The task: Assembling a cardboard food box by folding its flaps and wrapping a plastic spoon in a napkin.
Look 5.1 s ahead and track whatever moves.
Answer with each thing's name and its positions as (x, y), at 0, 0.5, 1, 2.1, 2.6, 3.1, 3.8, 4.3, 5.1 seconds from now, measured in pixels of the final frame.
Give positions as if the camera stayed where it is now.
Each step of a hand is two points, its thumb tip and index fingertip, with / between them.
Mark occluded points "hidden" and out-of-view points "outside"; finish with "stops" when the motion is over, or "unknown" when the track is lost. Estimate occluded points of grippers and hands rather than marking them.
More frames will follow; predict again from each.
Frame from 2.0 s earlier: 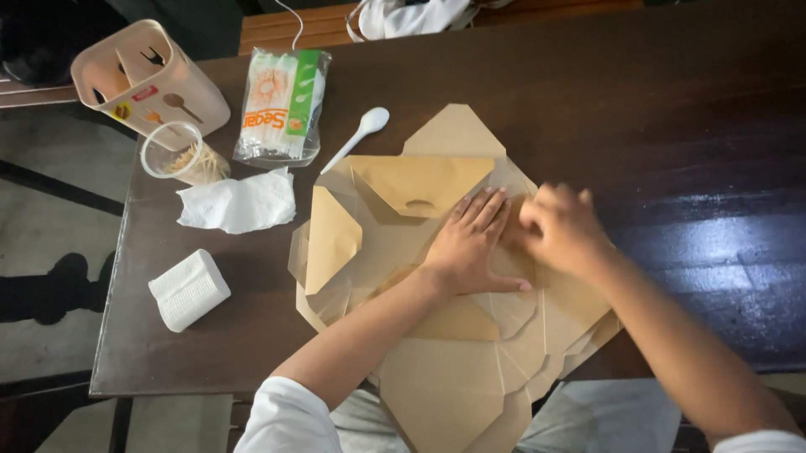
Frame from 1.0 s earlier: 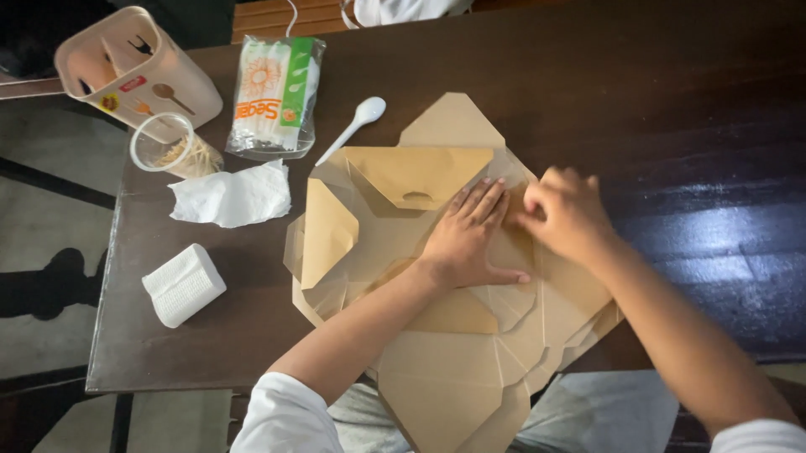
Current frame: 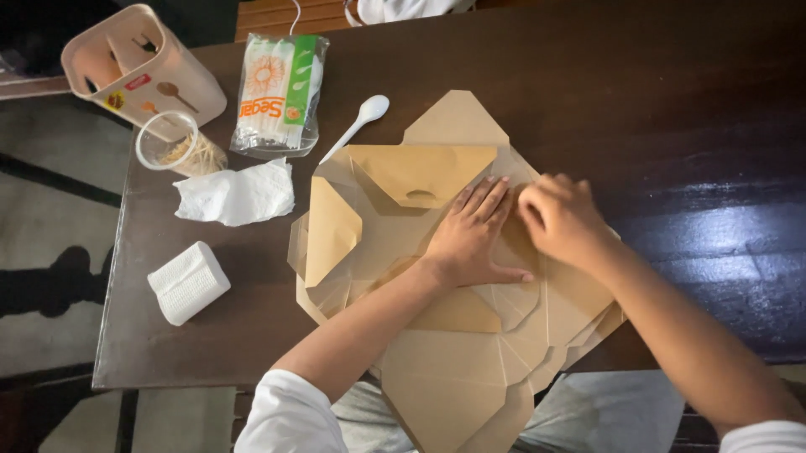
right hand: (526, 220)/(528, 214) (530, 244)/(529, 236) (532, 230)/(530, 225) (535, 244)/(537, 241) (533, 235)/(535, 232) (529, 228)/(533, 227) (531, 216)/(532, 214) (531, 230)/(535, 228) (531, 219)/(532, 218)

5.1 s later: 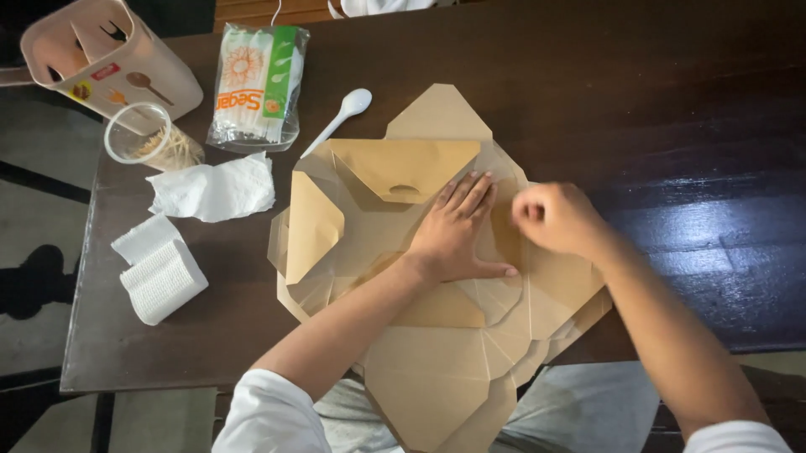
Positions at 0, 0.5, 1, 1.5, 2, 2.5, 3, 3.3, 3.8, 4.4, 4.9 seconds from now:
left hand: (514, 273)/(493, 188) (515, 273)/(492, 187) (513, 273)/(491, 186) (513, 275)/(490, 186) (502, 244)/(491, 186) (484, 221)/(491, 187) stops
right hand: (515, 212)/(516, 212) (514, 204)/(515, 202) (518, 230)/(515, 226) (516, 198)/(514, 196) (517, 210)/(517, 209) (517, 244)/(516, 240) (508, 269)/(519, 267) (513, 258)/(520, 257) (511, 245)/(508, 242) (513, 247)/(517, 243) (515, 222)/(522, 226)

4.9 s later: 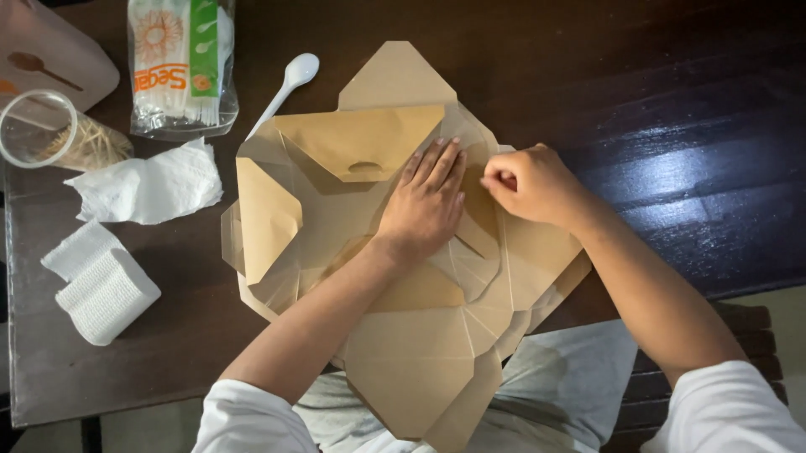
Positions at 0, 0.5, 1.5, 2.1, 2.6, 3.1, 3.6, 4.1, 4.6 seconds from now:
right hand: (490, 190)/(497, 193) (486, 197)/(490, 198) (480, 207)/(480, 199) (486, 219)/(487, 215) (486, 189)/(485, 186) (491, 211)/(491, 211) (489, 210)/(491, 207) (487, 193)/(489, 191) (486, 196)/(489, 194)

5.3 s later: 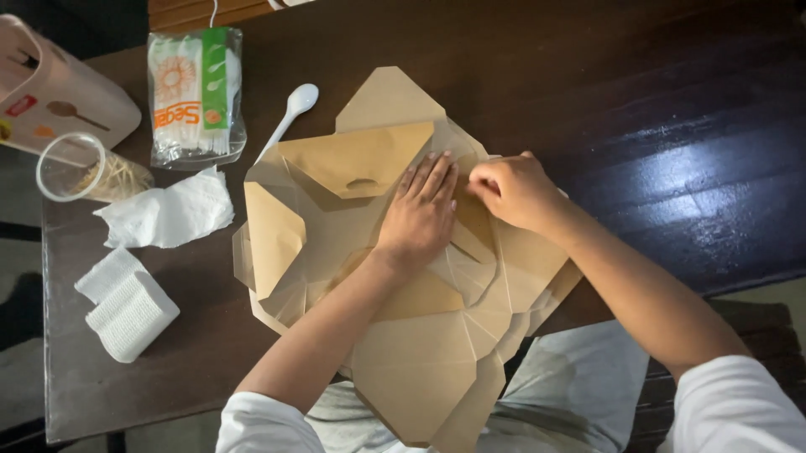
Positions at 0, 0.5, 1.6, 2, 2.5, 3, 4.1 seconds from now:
partly folded cardboard food box: (361, 225) (359, 226) (359, 231) (365, 234) (373, 234) (427, 243) (427, 233)
stack of flat cardboard box blanks: (426, 356) (426, 356) (426, 356) (426, 356) (417, 373) (506, 369) (521, 364)
left hand: (452, 202)/(453, 167) (454, 200)/(453, 167) (453, 200)/(457, 167) (313, 227)/(274, 197) (274, 272)/(238, 253) (313, 292)/(298, 277) (274, 137)/(287, 135)
right hand: (476, 195)/(480, 195) (480, 198)/(484, 198) (485, 210)/(495, 207) (506, 170)/(506, 147) (558, 215)/(547, 189) (627, 185)/(633, 150) (650, 185)/(651, 175)

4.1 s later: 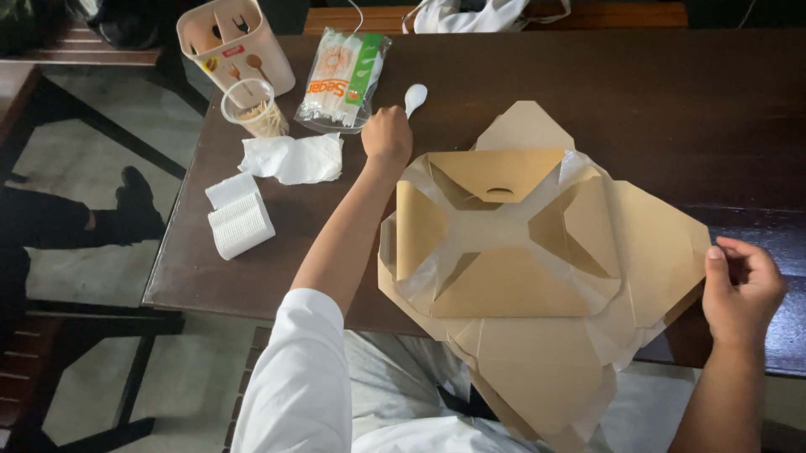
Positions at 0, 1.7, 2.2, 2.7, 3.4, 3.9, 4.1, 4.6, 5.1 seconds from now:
white plastic spoon: (409, 108) (367, 234) stops
white paper napkin: (267, 157) (267, 157) (270, 152) (278, 133) (471, 363) (487, 380) (496, 384) (471, 414) (477, 429)
left hand: (390, 126)/(399, 128) (344, 244)/(335, 241) (279, 170)/(269, 169) (262, 152)/(265, 159) (432, 368)/(432, 369) (460, 432)/(419, 343) (482, 409)/(479, 361) (473, 374)/(484, 357) (459, 391)/(462, 357)

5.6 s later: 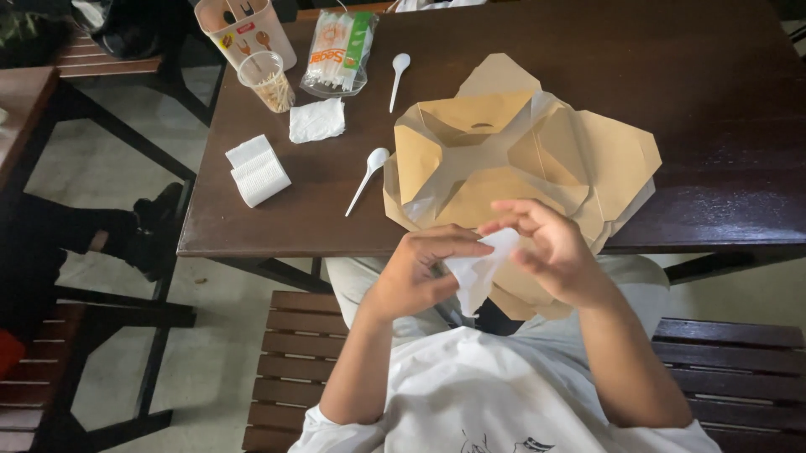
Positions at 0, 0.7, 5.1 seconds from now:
white paper napkin: (479, 267) (466, 271) (309, 203)
left hand: (467, 274)/(490, 249) (459, 243)/(479, 210) (316, 224)/(296, 197)
right hand: (509, 263)/(498, 203) (488, 254)/(483, 238) unknown

